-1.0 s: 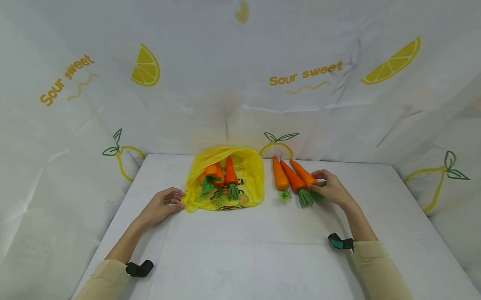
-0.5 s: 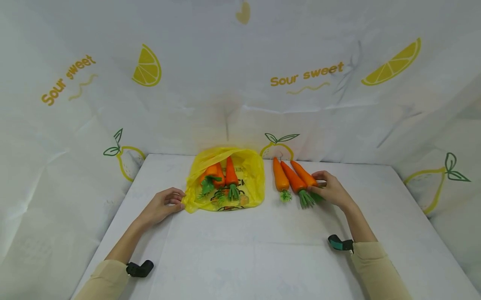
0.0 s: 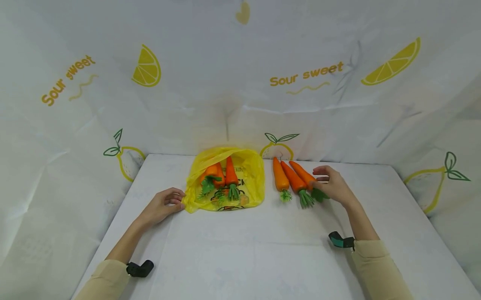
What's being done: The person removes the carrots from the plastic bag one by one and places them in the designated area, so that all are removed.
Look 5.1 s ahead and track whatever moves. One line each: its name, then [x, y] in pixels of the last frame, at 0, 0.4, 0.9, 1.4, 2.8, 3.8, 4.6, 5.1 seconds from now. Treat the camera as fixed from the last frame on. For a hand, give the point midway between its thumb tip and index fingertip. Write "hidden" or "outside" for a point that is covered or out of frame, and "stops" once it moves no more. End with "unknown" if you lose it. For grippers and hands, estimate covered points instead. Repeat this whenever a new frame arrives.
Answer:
right hand: [318, 177] [317, 175] [305, 171] [291, 171] [250, 174] [235, 179] [232, 179] [237, 181]

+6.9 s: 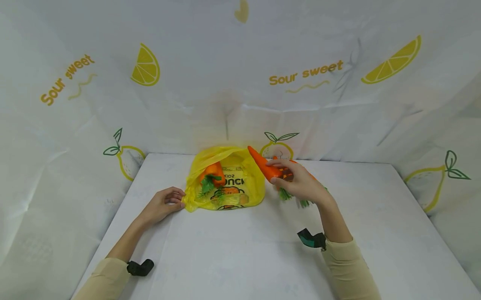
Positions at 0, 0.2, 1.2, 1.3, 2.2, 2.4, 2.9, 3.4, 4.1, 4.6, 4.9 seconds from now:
dark orange carrot with green stalks: [265, 166] [271, 165] [312, 162] [314, 163] [320, 170] [319, 171] [317, 173] stops
right hand: [275, 174] [281, 172] [321, 167] [323, 168] [329, 173] [329, 175] [327, 178] [326, 179] [328, 174] [326, 168] [319, 164]

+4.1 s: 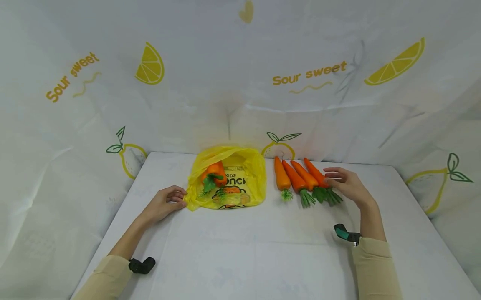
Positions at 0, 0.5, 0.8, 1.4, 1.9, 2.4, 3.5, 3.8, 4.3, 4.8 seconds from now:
right hand: [330, 175] [328, 169] [321, 165] [306, 159] [284, 157] [268, 156] [228, 163] [220, 166] [215, 169] [213, 170]

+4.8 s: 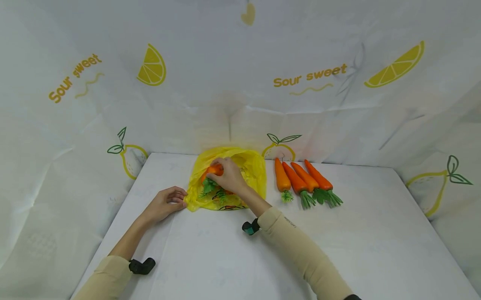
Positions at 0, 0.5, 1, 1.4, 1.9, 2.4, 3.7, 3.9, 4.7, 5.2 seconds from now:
orange carrot with broad leaves: [214, 169] [213, 171] [215, 172] [220, 171] [225, 176] [227, 183] [293, 166] [304, 166] [330, 170] [332, 172]
right hand: [213, 171] [212, 172] [214, 174] [219, 174] [226, 180] [231, 191] [300, 174] [310, 173] [335, 175] [338, 178]

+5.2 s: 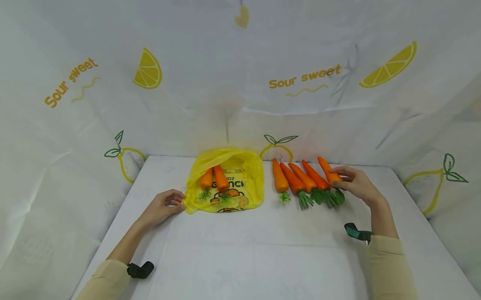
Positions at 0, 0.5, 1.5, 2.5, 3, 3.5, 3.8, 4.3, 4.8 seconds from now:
orange carrot with broad leaves: [329, 172] [329, 175] [317, 176] stops
right hand: [336, 178] [335, 180] [325, 180] [321, 168] [299, 168] [278, 169] [266, 172] [245, 178] [231, 182]

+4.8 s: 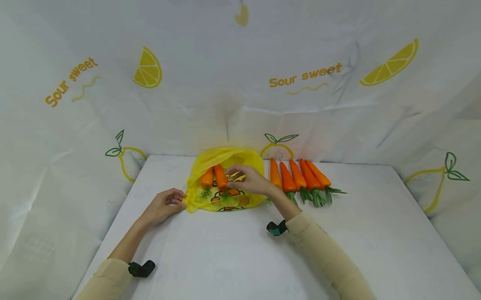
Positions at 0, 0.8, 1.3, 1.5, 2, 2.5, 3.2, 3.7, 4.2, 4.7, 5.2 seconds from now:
orange carrot with feathery leaves: [221, 178] [221, 178] [222, 176] [226, 176] [231, 177] [237, 177] [252, 179] [266, 188] [271, 206] [274, 218] [275, 226]
right hand: [232, 181] [221, 182] [224, 182] [228, 181] [234, 182] [241, 183] [257, 186] [272, 197] [276, 214] [280, 226] [280, 234]

